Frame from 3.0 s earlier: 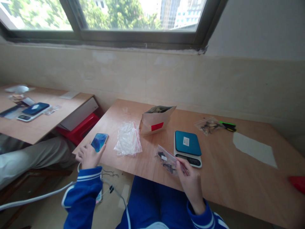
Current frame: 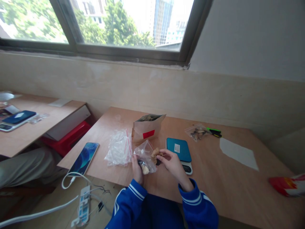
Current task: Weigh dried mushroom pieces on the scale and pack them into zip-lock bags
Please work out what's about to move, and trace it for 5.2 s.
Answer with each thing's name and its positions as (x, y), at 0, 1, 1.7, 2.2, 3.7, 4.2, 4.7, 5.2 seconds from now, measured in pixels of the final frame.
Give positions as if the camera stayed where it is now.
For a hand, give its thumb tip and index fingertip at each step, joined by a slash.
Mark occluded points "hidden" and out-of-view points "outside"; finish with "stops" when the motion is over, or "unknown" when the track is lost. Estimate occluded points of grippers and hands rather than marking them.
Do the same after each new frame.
clear zip-lock bag with white label: (145, 158) (146, 158) (149, 160) (151, 161) (132, 157) (123, 146) hidden hidden
clear zip-lock bag with white label: (197, 132) (197, 132) (197, 132) (197, 132) (197, 132) (195, 131) (202, 131) (158, 171)
left hand: (135, 155)/(139, 157) (135, 155)/(140, 154) (140, 155)/(145, 150) (140, 155)/(145, 151) (118, 151)/(123, 147) (128, 143)/(125, 135) (123, 140)/(120, 132) (150, 157)/(153, 169)
right hand: (156, 156)/(156, 153) (162, 135)/(157, 136) (146, 170)/(144, 167) (145, 173)/(144, 170) (174, 118)/(169, 116) (188, 136)/(195, 131) (205, 133)/(203, 133) (167, 173)/(160, 173)

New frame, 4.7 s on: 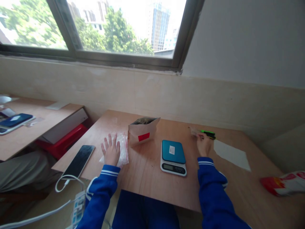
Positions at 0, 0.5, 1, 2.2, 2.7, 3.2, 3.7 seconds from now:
clear zip-lock bag with white label: (196, 133) (151, 172) (148, 189) (150, 173) (151, 165) (145, 159) (148, 161)
left hand: (118, 142)/(116, 134) (144, 158)/(147, 170) (149, 177)/(146, 182) (145, 172)/(142, 182) (140, 160)/(151, 158) (138, 156)/(139, 151) (139, 155)/(141, 151)
right hand: (198, 135)/(197, 135) (159, 173)/(153, 173) (158, 190)/(147, 188) (162, 167)/(164, 171) (162, 159)/(162, 160) (143, 159)/(143, 148) (143, 156)/(146, 149)

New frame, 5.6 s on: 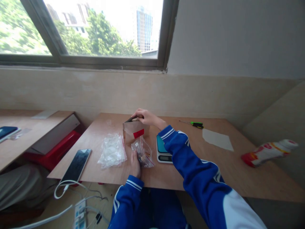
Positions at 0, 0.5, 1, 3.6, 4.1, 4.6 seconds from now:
clear zip-lock bag with white label: (142, 153) (143, 153) (141, 152) (140, 152) (138, 148) (136, 144)
dark dried mushroom pieces: hidden hidden hidden hidden (148, 146) (140, 119)
right hand: (137, 117)/(132, 118) (137, 121)/(133, 120) (146, 156)/(144, 153) (140, 164)/(136, 161) (148, 150)/(144, 146) (141, 118)/(142, 116)

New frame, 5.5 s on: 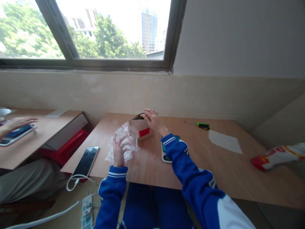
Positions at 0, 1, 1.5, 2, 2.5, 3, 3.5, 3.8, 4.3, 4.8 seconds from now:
clear zip-lock bag with white label: (126, 140) (122, 145) hidden hidden hidden hidden hidden hidden hidden hidden
left hand: (119, 138)/(116, 134) (131, 146)/(129, 140) (130, 143)/(127, 135) (140, 131)/(132, 123) (135, 133)/(134, 126) (132, 150)/(131, 141) (132, 151)/(131, 145) stops
right hand: (144, 116)/(141, 116) (147, 111)/(147, 117) (158, 110)/(157, 108) (156, 117)/(155, 113) (153, 131)/(148, 128) (150, 141)/(147, 133) (180, 174)/(172, 171) (185, 163)/(180, 159) (181, 163)/(176, 159) (193, 163)/(188, 160)

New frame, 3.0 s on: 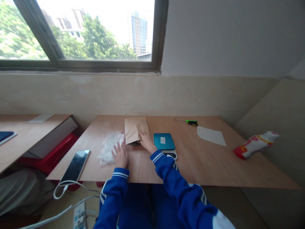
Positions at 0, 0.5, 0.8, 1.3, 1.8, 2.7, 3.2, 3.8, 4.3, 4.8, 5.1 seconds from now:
round dried mushroom piece: hidden hidden hidden hidden hidden hidden hidden hidden (152, 146) (162, 142) (162, 142)
left hand: (125, 150)/(123, 142) (125, 152)/(123, 145) (125, 152)/(123, 146) (125, 152)/(124, 146) (126, 152)/(124, 146) (126, 152)/(124, 146) (127, 150)/(125, 146) (141, 142)/(133, 144) (153, 147)/(148, 146) (140, 144)/(138, 136) (132, 141)/(135, 135)
right hand: (142, 140)/(139, 132) (171, 169)/(164, 167) (176, 158)/(171, 155) (172, 159)/(168, 156) (183, 158)/(179, 155) (181, 158)/(178, 158) (181, 158)/(177, 157) (181, 158)/(178, 157) (181, 158)/(177, 157) (180, 158)/(177, 158) (139, 161)/(136, 153)

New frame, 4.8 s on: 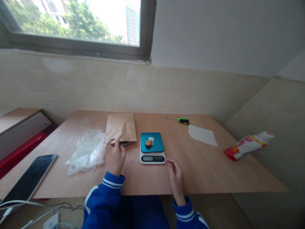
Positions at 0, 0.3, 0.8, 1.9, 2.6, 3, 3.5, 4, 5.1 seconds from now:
brown dried mushroom piece: hidden hidden hidden (160, 138) (158, 144) stops
bunch of dried mushroom pieces: hidden hidden hidden hidden hidden hidden (132, 139) (154, 134) (154, 135)
left hand: (122, 146)/(121, 136) (114, 141)/(118, 135) (116, 136)/(119, 132) (116, 132)/(118, 129) (116, 131)/(118, 129) (116, 133)/(118, 130) (115, 130)/(117, 128) (115, 131)/(116, 129) (114, 136)/(116, 133)
right hand: (168, 163)/(165, 162) (118, 168)/(115, 158) (121, 140)/(123, 133) (156, 137)/(157, 133) (122, 141)/(123, 133) (126, 139)/(125, 135) (130, 142)/(129, 136) (154, 134)/(153, 133) (176, 143)/(174, 143)

